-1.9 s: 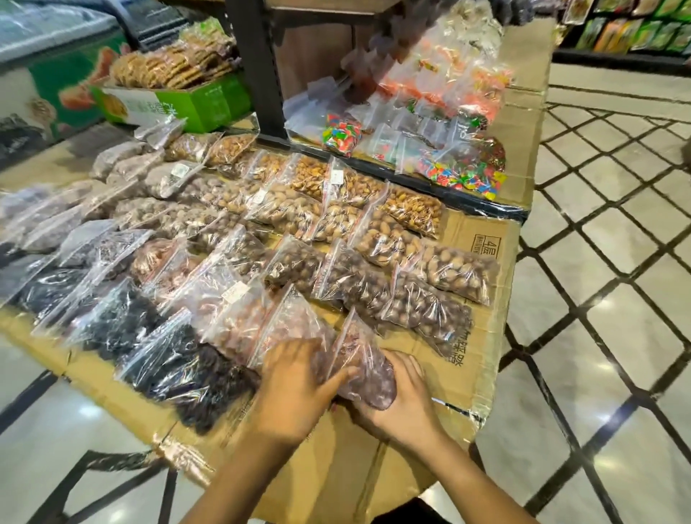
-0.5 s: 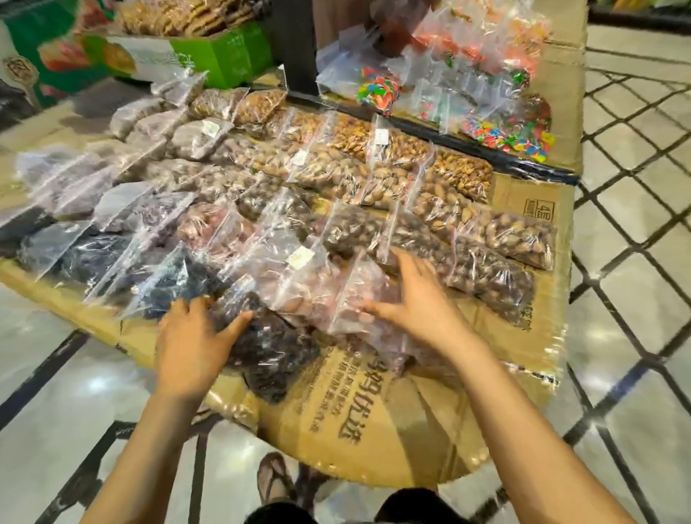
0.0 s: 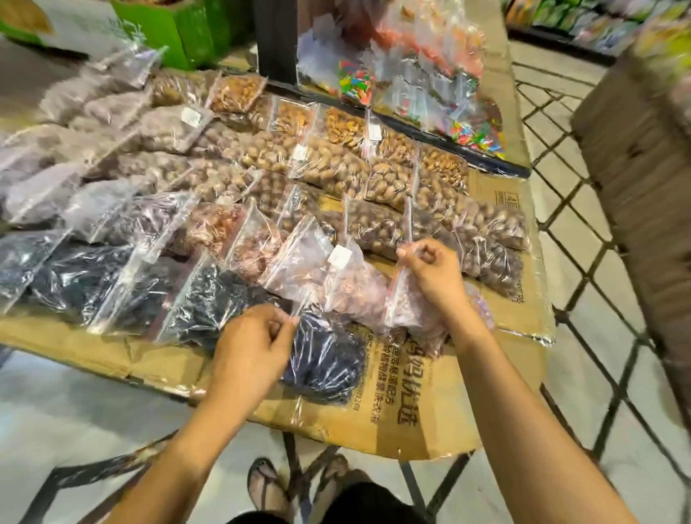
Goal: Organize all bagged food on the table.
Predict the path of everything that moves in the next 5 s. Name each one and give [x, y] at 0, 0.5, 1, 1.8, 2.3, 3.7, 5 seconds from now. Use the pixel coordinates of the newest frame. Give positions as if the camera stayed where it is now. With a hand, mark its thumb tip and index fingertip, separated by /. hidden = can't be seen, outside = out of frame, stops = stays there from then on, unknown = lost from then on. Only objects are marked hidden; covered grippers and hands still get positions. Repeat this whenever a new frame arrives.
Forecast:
bag of pink dried fruit: [416, 306] [405, 292] [412, 301] stops
labelled bag of pink dried fruit: [356, 286] [338, 286] [347, 279] [358, 282] stops
bag of black dried fruit: [322, 357] [310, 352] [310, 352] [311, 349] [299, 335] [307, 345] [307, 345]
bag of black dried fruit: [211, 306] [211, 306] [211, 306] [219, 306] [223, 312] stops
left hand: [293, 319]/[290, 334] [302, 254]/[288, 261] [282, 234]/[280, 242] [209, 283]/[201, 282] [208, 285]/[206, 282] [94, 234]/[139, 174] outside/[60, 236]
right hand: [400, 255]/[404, 259] [328, 313]/[346, 252] [314, 300]/[350, 237] [296, 313]/[312, 314] [313, 309]/[306, 316] [164, 211]/[160, 212] [129, 253]/[126, 258]

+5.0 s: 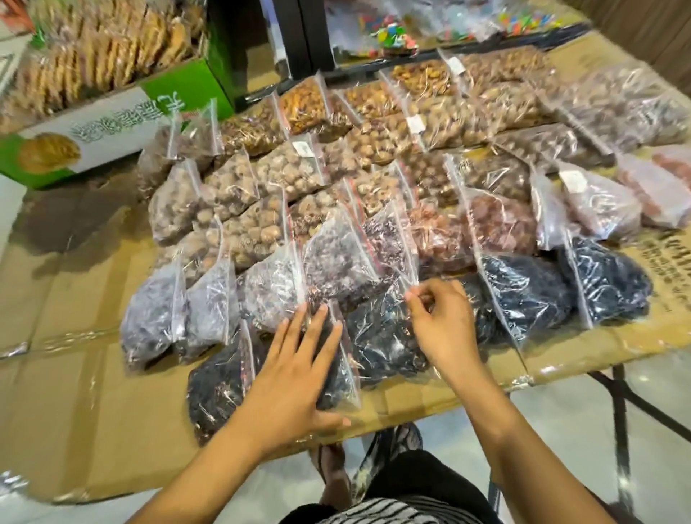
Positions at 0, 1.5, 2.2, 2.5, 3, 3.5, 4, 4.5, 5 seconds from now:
bag of black dried fruit: [387, 335] [393, 333] [349, 350] [360, 334] [369, 319] [383, 320] stops
bag of black dried fruit: [318, 362] [323, 368] [295, 372] [291, 376] [311, 337] [295, 340] [313, 340] [313, 346] [292, 348]
bag of black dried fruit: [221, 387] [221, 387] [239, 382] [280, 380] [320, 359] [302, 369] [324, 362] [298, 369] [288, 380]
bag of frosted purple plums: [151, 316] [151, 316] [151, 316] [151, 316] [151, 316] [151, 316] [151, 316] [151, 316] [172, 314]
left hand: [359, 421]/[339, 316] [355, 344]/[355, 347] [277, 432]/[263, 332] [260, 440]/[262, 354] [282, 409]/[284, 333] [251, 420]/[255, 339] [263, 433]/[282, 348] [201, 436]/[196, 323] [153, 349]/[152, 272]
right hand: [408, 293]/[409, 300] [415, 292]/[417, 300] [344, 310]/[358, 303] [339, 323]/[345, 314] [343, 330]/[345, 321] [335, 315]/[327, 324] [344, 316]/[340, 327] [336, 313]/[352, 312] [226, 285]/[217, 292]

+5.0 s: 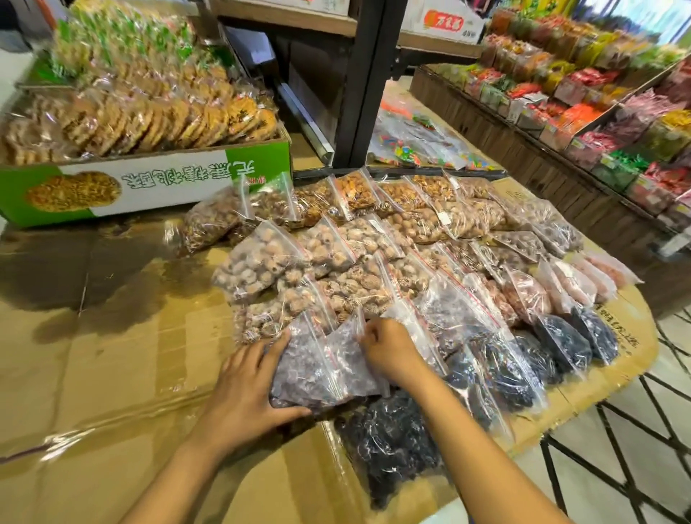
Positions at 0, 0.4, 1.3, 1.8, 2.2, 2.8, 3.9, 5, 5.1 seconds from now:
bag of frosted purple plums: [302, 373] [317, 383] [295, 379] stops
bag of round brown nuts: [279, 313] [279, 313] [294, 330] [316, 309] [307, 303] [300, 307] [300, 307] [314, 302] [315, 296]
bag of round brown nuts: [351, 290] [351, 290] [355, 295] [368, 290] [369, 290] [366, 298] [366, 298] [373, 278] [371, 277]
bag of pale round nuts: [259, 261] [259, 261] [259, 261] [259, 261] [259, 261] [266, 251] [291, 244] [269, 261] [269, 261]
bag of pale round nuts: [322, 246] [322, 246] [322, 246] [322, 246] [322, 246] [315, 243] [335, 233] stops
left hand: [313, 409]/[287, 328] [326, 425]/[300, 339] [318, 301]/[287, 292] [332, 283]/[321, 266] [308, 266]/[290, 240] [281, 272]/[256, 240] [301, 251]/[282, 225] [341, 300]/[316, 272] [341, 291]/[316, 263]
right hand: [363, 340]/[364, 346] [367, 333]/[374, 338] [374, 272]/[384, 281] [385, 268]/[382, 272] [385, 260]/[392, 258] [334, 229]/[330, 236] [352, 222]/[348, 226] [399, 253]/[396, 256] [395, 257]/[394, 258]

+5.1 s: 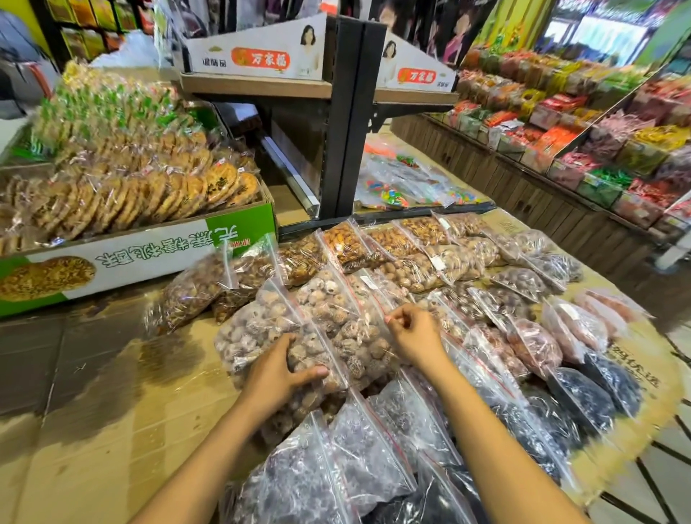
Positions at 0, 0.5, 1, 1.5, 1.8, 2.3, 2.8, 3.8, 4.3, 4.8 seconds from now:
labelled bag of pink dried fruit: [581, 326] [581, 326] [581, 326] [581, 326] [581, 326] [581, 326] [581, 326] [598, 317] [606, 320] [606, 320]
bag of round brown nuts: [306, 373] [311, 372] [276, 382] [276, 382] [276, 382] [276, 382] hidden hidden hidden hidden
left hand: [333, 372]/[305, 335] [328, 372]/[307, 346] [401, 387]/[360, 333] [516, 364]/[463, 323] [564, 386]/[504, 345] [626, 433]/[552, 391] [666, 343]/[598, 316] [587, 311]/[594, 320] [581, 323]/[579, 329] [586, 325]/[599, 339]
right hand: [389, 322]/[387, 324] [428, 341]/[427, 340] [490, 371]/[499, 355] [551, 354]/[556, 337] [578, 364]/[577, 338] [638, 405]/[625, 379] [655, 329]/[625, 308] [626, 325]/[585, 290] [629, 329]/[580, 294] [631, 328]/[579, 297]

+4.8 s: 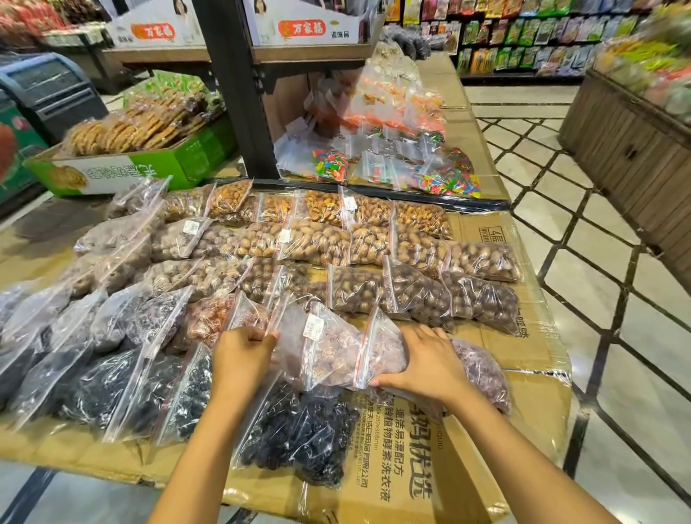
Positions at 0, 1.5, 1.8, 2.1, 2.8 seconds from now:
bag of pink dried fruit: [483, 373] [450, 373] [450, 376] [461, 384] [461, 384]
bag of pink dried fruit: [387, 349] [394, 363] [385, 359] stops
left hand: [275, 334]/[270, 354] [406, 396]/[392, 328] [358, 402]/[324, 353] [264, 443]/[238, 422] [247, 433]/[248, 439]
right hand: [367, 381]/[394, 329] [444, 417]/[480, 362] [443, 417]/[489, 358] [360, 452]/[386, 403] [319, 477]/[331, 394]

